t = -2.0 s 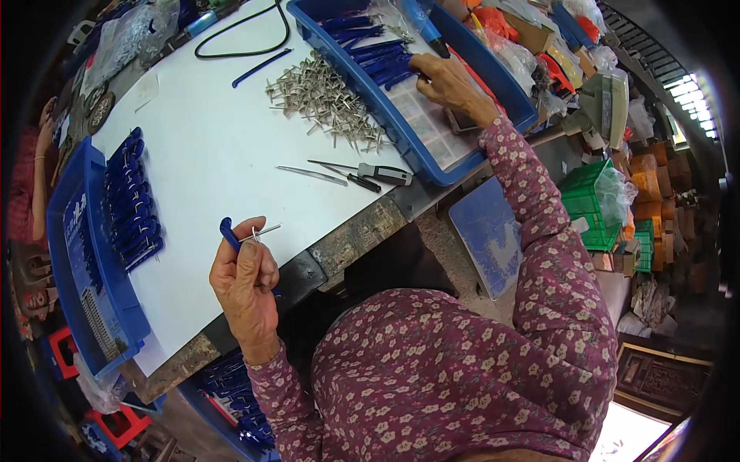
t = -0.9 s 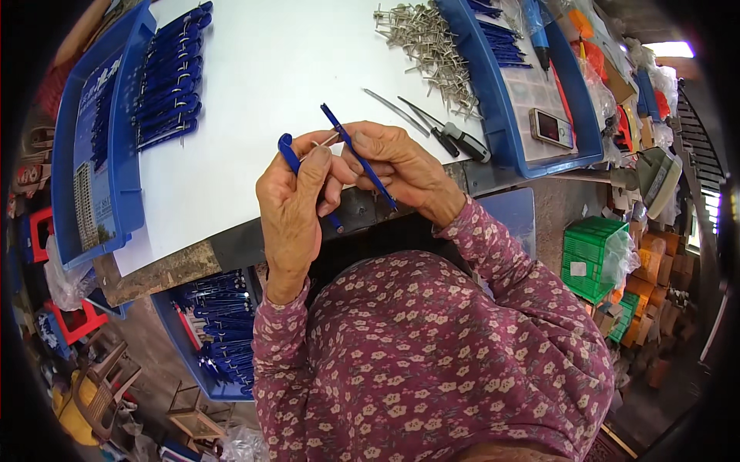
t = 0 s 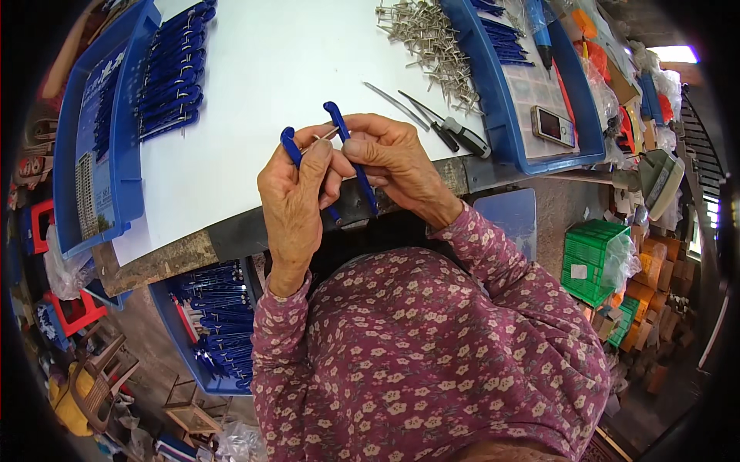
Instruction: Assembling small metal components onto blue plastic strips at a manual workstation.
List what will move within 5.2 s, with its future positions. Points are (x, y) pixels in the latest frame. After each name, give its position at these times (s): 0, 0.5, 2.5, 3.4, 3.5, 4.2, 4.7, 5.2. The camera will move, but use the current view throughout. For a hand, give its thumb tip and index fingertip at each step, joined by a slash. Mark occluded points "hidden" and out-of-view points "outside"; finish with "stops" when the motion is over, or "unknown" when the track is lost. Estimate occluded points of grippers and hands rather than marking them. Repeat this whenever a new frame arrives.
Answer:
blue plastic strip with hooked end: (297, 159) (298, 166) (316, 124) (294, 165) (293, 166) (292, 130) (236, 137) (296, 105)
blue plastic strip with hooked end: (354, 157) (355, 163) (364, 138) (343, 149) (344, 148) (373, 137) (320, 79) (333, 84)
threaded metal pin with center wheel: (323, 139) (323, 147) (332, 115) hidden hidden (314, 119) hidden hidden
left hand: (321, 140)/(332, 128) (322, 149)/(334, 136) (340, 117)/(333, 120) (319, 122)/(325, 121) (319, 123)/(327, 121) (327, 120)/(327, 129) (331, 121)/(333, 111) (316, 95)/(309, 97)
right hand: (353, 140)/(332, 127) (352, 149)/(336, 128) (349, 100)/(337, 101) (350, 117)/(331, 85) (355, 122)/(332, 87) (360, 119)/(334, 104) (340, 89)/(349, 119) (319, 49)/(329, 90)

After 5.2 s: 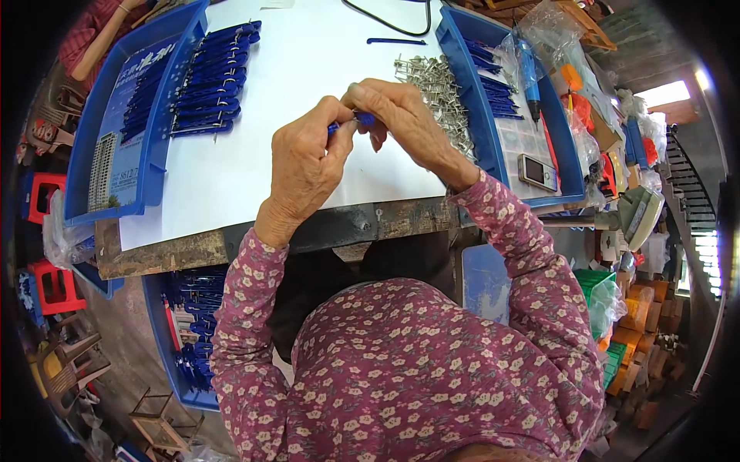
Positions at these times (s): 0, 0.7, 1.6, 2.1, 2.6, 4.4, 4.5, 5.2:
blue plastic strip with hooked end: (332, 129) (318, 126) (307, 116) (295, 123) (335, 177) (328, 203) (329, 204) (311, 216)
blue plastic strip with hooked end: (364, 118) (340, 79) (343, 109) (348, 130) (331, 152) (353, 223) (352, 224) (329, 239)
threaded metal pin with center wheel: hidden hidden (326, 115) (320, 119) hidden (351, 193) (350, 195) (334, 221)
left hand: (349, 124)/(343, 125) (336, 122)/(330, 124) (338, 118)/(330, 121) (331, 122)/(326, 123) (301, 137)/(306, 128) (320, 233)/(321, 199) (324, 238)/(324, 211) (305, 254)/(297, 245)
right hand: (360, 87)/(358, 122) (376, 67)/(338, 108) (364, 102)/(351, 136) (346, 140)/(339, 142) (326, 166)/(342, 170) (353, 226)/(352, 215) (350, 228)/(350, 217) (360, 238)/(357, 202)

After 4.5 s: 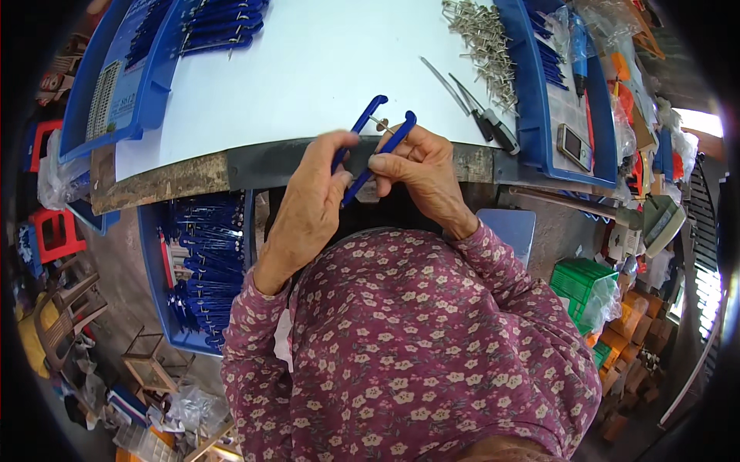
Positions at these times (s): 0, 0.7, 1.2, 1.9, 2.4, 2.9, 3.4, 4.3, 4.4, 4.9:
blue plastic strip with hooked end: (355, 132) (331, 145) (319, 144) (329, 148) (274, 158) (209, 179) (260, 159) (264, 164) (326, 150) (242, 173)
blue plastic strip with hooked end: (379, 158) (349, 173) (332, 170) (345, 173) (282, 184) (216, 199) (265, 182) (273, 182) (331, 168) (248, 189)
threaded metal pin with center wheel: (382, 125) (358, 153) (358, 151) (370, 158) hidden hidden hidden hidden (361, 155) hidden
left hand: (344, 170)/(348, 139) (319, 187)/(310, 176) (295, 177)/(294, 161) (301, 178)/(302, 166) (234, 196)/(242, 179) (185, 217)/(192, 198) (225, 198)/(232, 178) (229, 199)/(233, 187) (277, 179)/(284, 166) (211, 197)/(216, 186)
right hand: (377, 161)/(377, 150) (385, 175)/(386, 136) (369, 176)/(357, 126) (377, 188)/(369, 131) (320, 193)/(308, 142) (272, 197)/(253, 159) (308, 188)/(300, 151) (320, 178)/(303, 153) (375, 170)/(358, 138) (297, 189)/(283, 164)

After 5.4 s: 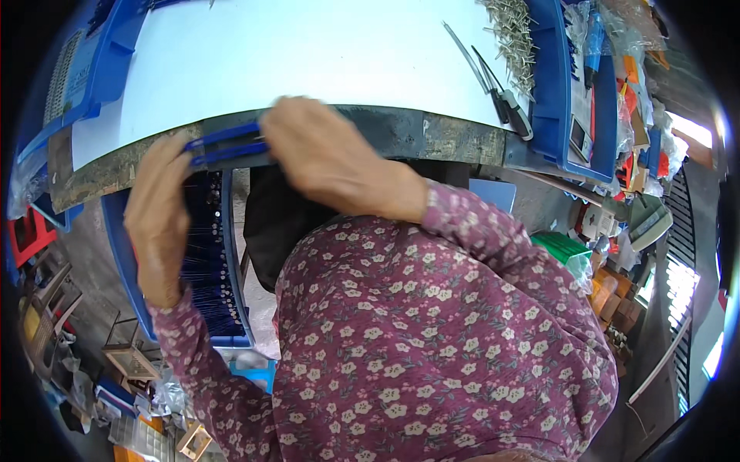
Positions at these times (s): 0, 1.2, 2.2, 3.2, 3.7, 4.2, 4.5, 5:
blue plastic strip with hooked end: (224, 135) (234, 138) (215, 172) (388, 47) (388, 45) (392, 51) (390, 52) (353, 6)
blue plastic strip with hooked end: (230, 152) (237, 154) (227, 178) (404, 50) (403, 49) (407, 58) (403, 58) (370, 8)
threaded metal pin with center wheel: hidden (275, 139) (237, 143) (398, 25) (397, 26) (387, 25) (384, 27) outside
left hand: (177, 173)/(186, 154) (182, 170)/(194, 145) (212, 212)/(205, 192) (404, 87)/(402, 82) (404, 89)/(401, 79) (404, 90)/(403, 81) (404, 90)/(402, 83) (373, 47)/(372, 35)
right hand: (288, 160)/(274, 129) (296, 152)/(279, 122) (264, 141)/(240, 126) (424, 26)/(409, 12) (419, 24)/(411, 7) (410, 19)/(401, 54) (403, 20)/(399, 52) (397, 29)/(367, 38)

